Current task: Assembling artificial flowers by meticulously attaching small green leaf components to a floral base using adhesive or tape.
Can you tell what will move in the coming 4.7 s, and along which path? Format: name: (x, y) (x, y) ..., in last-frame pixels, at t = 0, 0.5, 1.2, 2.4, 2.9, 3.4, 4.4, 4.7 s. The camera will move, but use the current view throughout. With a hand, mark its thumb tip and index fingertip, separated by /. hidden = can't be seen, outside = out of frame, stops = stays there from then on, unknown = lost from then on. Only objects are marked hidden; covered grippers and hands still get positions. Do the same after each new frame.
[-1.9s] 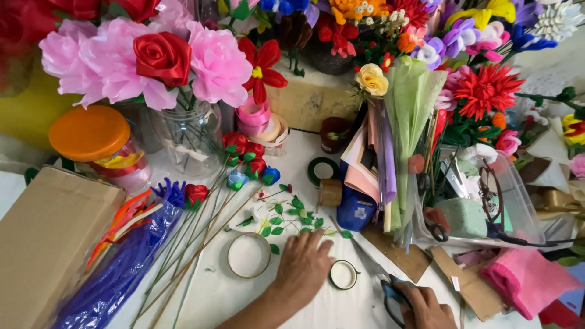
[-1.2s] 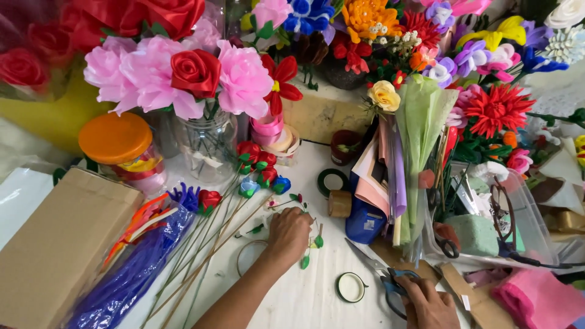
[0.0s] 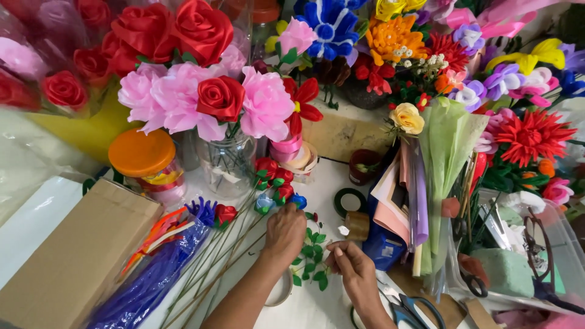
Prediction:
tiny white and magenta flower sprig: (344, 231) (349, 232) (368, 233) (342, 235) (329, 243) (359, 139) (363, 158) (363, 158)
left hand: (295, 221)/(298, 222) (330, 238)/(331, 236) (305, 233)/(307, 219) (336, 244)/(336, 231) (339, 248)/(341, 237) (366, 142)/(363, 133) (288, 214)/(299, 217) (277, 222)/(291, 214)
right hand: (338, 248)/(327, 251) (343, 246)/(333, 245) (358, 242)/(350, 248) (339, 249)/(337, 260) (340, 254)/(338, 260) (353, 249)/(352, 231) (347, 248)/(340, 242) (338, 257)/(329, 251)

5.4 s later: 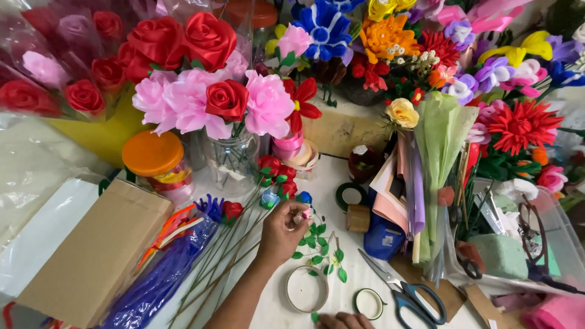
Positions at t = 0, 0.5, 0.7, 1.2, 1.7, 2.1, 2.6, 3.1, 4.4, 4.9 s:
small pink and cream flower cluster: (303, 215) (322, 221) (328, 233) (337, 247) (338, 248) (340, 245) (338, 245) (362, 258) hidden outside
left hand: (311, 222)/(307, 210) (324, 228)/(327, 212) (331, 243)/(330, 221) (340, 257)/(343, 236) (334, 253)/(337, 234) (333, 250)/(338, 233) (331, 244)/(335, 245) (325, 241)/(331, 239) (311, 226)/(316, 225) (302, 229)/(304, 225)
right hand: (319, 325)/(318, 316) (342, 270)/(337, 267) (346, 254)/(343, 242) (347, 248)/(345, 254) (354, 244)/(342, 245) (348, 249)/(345, 252) (354, 247)/(343, 244) (371, 259)/(371, 268) (426, 305)/(418, 289) (333, 255)/(326, 249)

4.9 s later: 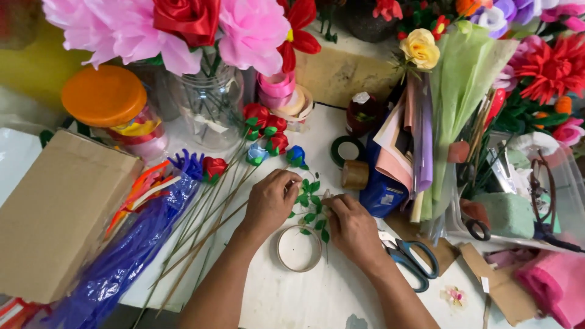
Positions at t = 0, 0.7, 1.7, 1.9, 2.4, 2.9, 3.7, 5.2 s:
pale yellow flower bud on wire: hidden hidden (320, 203) (328, 208) (336, 208) (335, 210) (307, 188) (303, 170)
left hand: (298, 184)/(300, 180) (312, 205)/(306, 197) (318, 197)/(321, 187) (320, 200)/(324, 190) (321, 206)/(331, 201) (329, 217)/(329, 210) (311, 189)/(311, 188) (302, 179)/(301, 180)
right hand: (330, 211)/(323, 206) (319, 230)/(310, 227) (325, 214)/(320, 210) (328, 213)/(328, 211) (334, 209)/(336, 215) (333, 211)/(336, 216) (335, 188)/(331, 185) (339, 212)/(340, 203)

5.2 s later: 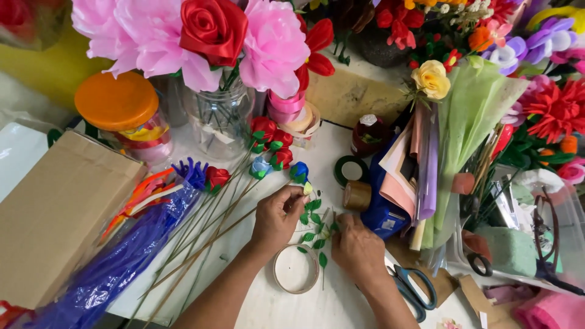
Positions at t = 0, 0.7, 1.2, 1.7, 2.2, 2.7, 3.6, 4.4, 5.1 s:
pale yellow flower bud on wire: (307, 188) (314, 194) (328, 216) (322, 208) (326, 211) (329, 215) (329, 217) (329, 220) (309, 196)
small green leaf on wire: (335, 227) (335, 224) (336, 224) (337, 223) (338, 222) (338, 224) hidden hidden (317, 195)
left hand: (305, 198)/(305, 198) (313, 204)/(310, 202) (327, 222)/(322, 220) (325, 220)/(321, 217) (326, 222)/(326, 218) (328, 225)/(327, 220) (328, 228)/(325, 228) (327, 228)/(327, 226) (317, 206)/(315, 208)
right hand: (339, 232)/(340, 223) (343, 231)/(339, 223) (341, 227)/(338, 225) (335, 220)/(333, 222) stops

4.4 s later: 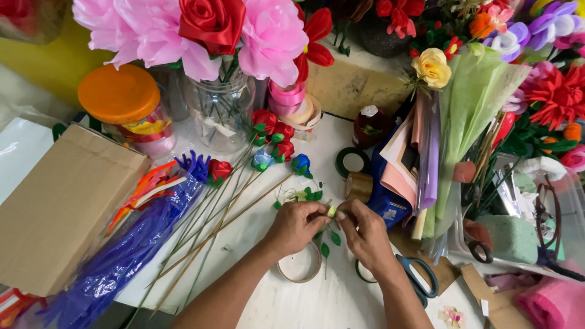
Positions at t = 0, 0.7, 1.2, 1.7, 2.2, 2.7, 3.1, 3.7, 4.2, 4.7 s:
pale yellow flower bud on wire: (332, 211) (311, 188) (319, 197) (322, 204) (321, 198) (319, 199) (322, 198) (323, 201) stops
small green leaf on wire: hidden (319, 187) (326, 196) (329, 203) (328, 196) (324, 198) (328, 196) (329, 201) (333, 197) (336, 201)
left hand: (329, 219)/(330, 217) (319, 198)/(317, 199) (325, 207)/(325, 207) (330, 216)/(327, 218) (330, 210)/(324, 216) (326, 210)/(327, 216) (330, 208)/(328, 213) (331, 211)/(329, 218) (333, 209)/(329, 216) (331, 208)/(326, 213)
right hand: (340, 213)/(339, 217) (339, 212)/(336, 209) (329, 216)/(324, 215) (329, 223)/(323, 225) (334, 214)/(333, 218) (329, 220)/(325, 227) (336, 218)/(335, 223) (335, 218)/(333, 229) (336, 218)/(335, 223) (338, 215)/(337, 212)

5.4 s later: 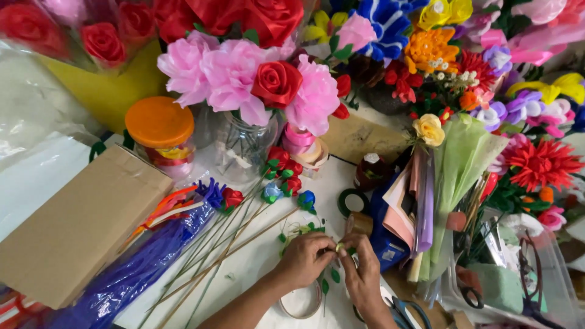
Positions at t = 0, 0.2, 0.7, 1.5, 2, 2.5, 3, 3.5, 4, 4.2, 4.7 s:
pale yellow flower bud on wire: (339, 248) (340, 247) (326, 228) (322, 225) (328, 235) (332, 237) (328, 230) (335, 242) (334, 242) (332, 241) (338, 253)
small green leaf on wire: (351, 250) (351, 250) (336, 232) (332, 226) (336, 239) (340, 243) (337, 233) (346, 245) (341, 245) (339, 243) hidden
left hand: (333, 253)/(336, 251) (331, 253)/(334, 250) (327, 235)/(323, 238) (326, 234)/(325, 236) (329, 245)/(325, 245) (333, 249)/(331, 250) (334, 241)/(329, 246) (338, 251)/(335, 250) (337, 252)/(333, 251) (336, 250)/(331, 250) (341, 263)/(341, 259)
right hand: (343, 248)/(342, 250) (343, 248)/(344, 245) (346, 249)/(346, 253) (338, 257)/(337, 254) (345, 253)/(343, 255) (339, 255)/(338, 248) (346, 248)/(347, 254) (349, 247)/(345, 255) (348, 248)/(342, 257) (357, 245)/(344, 241) (346, 254)/(344, 258)

